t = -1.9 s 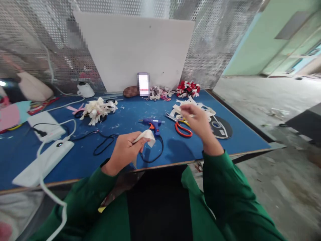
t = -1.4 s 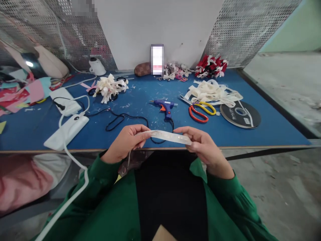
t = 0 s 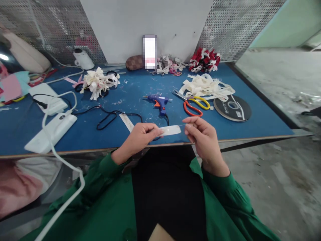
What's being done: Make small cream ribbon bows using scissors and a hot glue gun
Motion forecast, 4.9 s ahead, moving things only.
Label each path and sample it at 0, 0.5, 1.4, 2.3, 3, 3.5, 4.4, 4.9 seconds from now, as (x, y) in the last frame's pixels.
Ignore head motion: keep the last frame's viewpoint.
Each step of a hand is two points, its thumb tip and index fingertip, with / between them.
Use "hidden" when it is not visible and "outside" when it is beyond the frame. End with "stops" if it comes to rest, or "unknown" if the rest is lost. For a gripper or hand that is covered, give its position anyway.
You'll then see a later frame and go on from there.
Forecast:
cream ribbon strip: (168, 131) (167, 135) (164, 124) (174, 131) (174, 128) (155, 117) (144, 104) (142, 119)
cream ribbon strip: hidden hidden hidden hidden hidden (205, 71) (183, 71) (181, 83)
left hand: (165, 130)/(159, 140) (167, 135)/(163, 142) (127, 126)/(130, 122) (176, 132)/(175, 127) (173, 129)/(167, 135) (159, 117)/(155, 125) (153, 98)/(151, 104) (160, 101)/(158, 101)
right hand: (186, 124)/(184, 122) (179, 134)/(171, 134) (206, 120)/(205, 120) (181, 128)/(178, 127) (185, 114)/(182, 112) (201, 67)/(200, 68) (198, 66)/(196, 65) (201, 64)/(200, 70)

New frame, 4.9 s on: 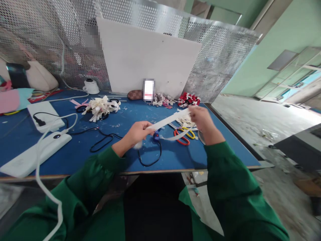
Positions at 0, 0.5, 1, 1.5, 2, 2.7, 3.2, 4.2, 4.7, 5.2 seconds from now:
cream ribbon strip: (173, 118) (207, 108) (170, 126) (159, 156) (141, 152) (124, 149) (120, 154) (116, 153) stops
orange and yellow handled scissors: (181, 135) (181, 135) (181, 135) (181, 135) (181, 135) (181, 135) (181, 135) (179, 131) (179, 131) (185, 150)
left hand: (156, 130)/(155, 129) (147, 122)/(146, 122) (163, 133)/(165, 126) (140, 152)/(135, 160) (108, 140)/(106, 141) (161, 163)/(157, 170) (159, 161)/(156, 169) (169, 154)/(165, 158) (171, 147)/(167, 150) (175, 144)/(171, 147)
right hand: (187, 107)/(186, 110) (213, 93)/(214, 99) (179, 134)/(172, 135) (179, 157)/(176, 154) (176, 156)/(175, 155) (164, 163)/(163, 159) (176, 161)/(173, 153) (186, 136)/(186, 131) (183, 137)/(183, 128) unknown

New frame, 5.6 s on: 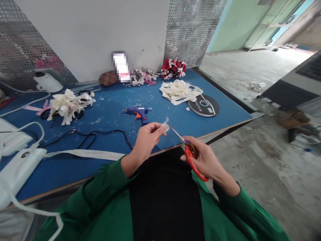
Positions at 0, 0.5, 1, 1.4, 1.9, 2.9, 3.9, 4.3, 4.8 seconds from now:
cream ribbon strip: (103, 155) (106, 154) (108, 154) (108, 153) (110, 153) stops
right hand: (179, 156)/(180, 140) (176, 156)/(178, 143) (177, 156)/(178, 144) (177, 156)/(178, 144) (177, 156)/(179, 145) (179, 157)/(180, 148) (179, 159)/(179, 150) stops

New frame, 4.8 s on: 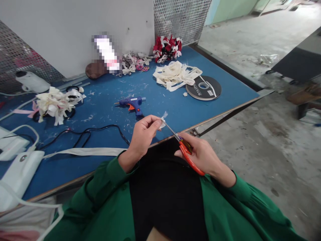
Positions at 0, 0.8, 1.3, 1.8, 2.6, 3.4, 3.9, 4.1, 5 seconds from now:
cream ribbon strip: (103, 151) (103, 151) (104, 151) (105, 151) (106, 151) (106, 151) (101, 152) (99, 153) (120, 133)
orange and yellow handled scissors: (183, 143) (182, 144) (183, 145) (183, 144) (185, 144) (185, 145) (187, 114) (172, 94) (152, 84)
left hand: (162, 121)/(162, 125) (161, 121)/(162, 125) (162, 122)/(161, 125) (162, 122)/(162, 125) (163, 123)/(163, 125) (163, 124)/(164, 126) (163, 120)/(161, 123) (163, 120)/(162, 123) (119, 91)/(122, 96)
right hand: (172, 152)/(176, 142) (172, 151)/(176, 142) (174, 152)/(176, 144) (173, 151)/(177, 143) (175, 152)/(178, 142) (176, 150)/(177, 141) (180, 114)/(185, 109) (169, 91)/(175, 83) (118, 84)/(123, 91)

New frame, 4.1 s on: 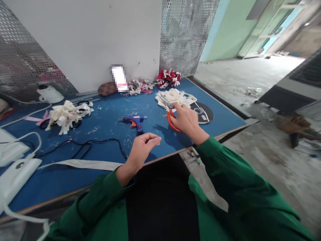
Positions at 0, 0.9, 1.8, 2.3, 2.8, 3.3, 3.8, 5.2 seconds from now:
cream ribbon strip: (100, 165) (122, 146) (121, 144) (121, 113) (93, 128) stops
orange and yellow handled scissors: (171, 115) (147, 105) stops
left hand: (162, 138)/(160, 141) (128, 111)/(129, 115) (130, 115)/(132, 118) (114, 114)/(111, 122) (125, 111)/(128, 110) (127, 113)/(128, 120) (128, 115)/(131, 121) (130, 118)/(133, 120)
right hand: (169, 113)/(174, 107) (128, 105)/(130, 110) (135, 111)/(136, 109) (150, 98)/(150, 93) (137, 110)/(135, 105) (136, 114)/(128, 111) (133, 115)/(132, 116) (130, 114)/(133, 115)

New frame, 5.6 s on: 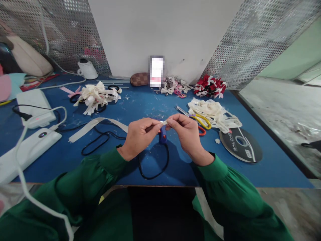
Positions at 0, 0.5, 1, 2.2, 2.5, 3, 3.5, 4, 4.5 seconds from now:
cream ribbon strip: (119, 125) (119, 125) (120, 126) (119, 128) (119, 128) (119, 128) (120, 129) stops
left hand: (162, 125)/(163, 128) (160, 124)/(161, 128) (161, 128)/(166, 127) (161, 124)/(156, 128) (161, 123)/(157, 123) (161, 125)/(161, 128) (160, 126)/(165, 126) (157, 120)/(157, 119) (161, 124)/(155, 128)
right hand: (167, 120)/(167, 123) (162, 124)/(163, 128) (163, 123)/(166, 127) (172, 118)/(171, 121) (172, 118)/(171, 121) (163, 127)/(162, 130) (164, 124)/(163, 121) (173, 116)/(172, 119) (173, 116)/(172, 119)

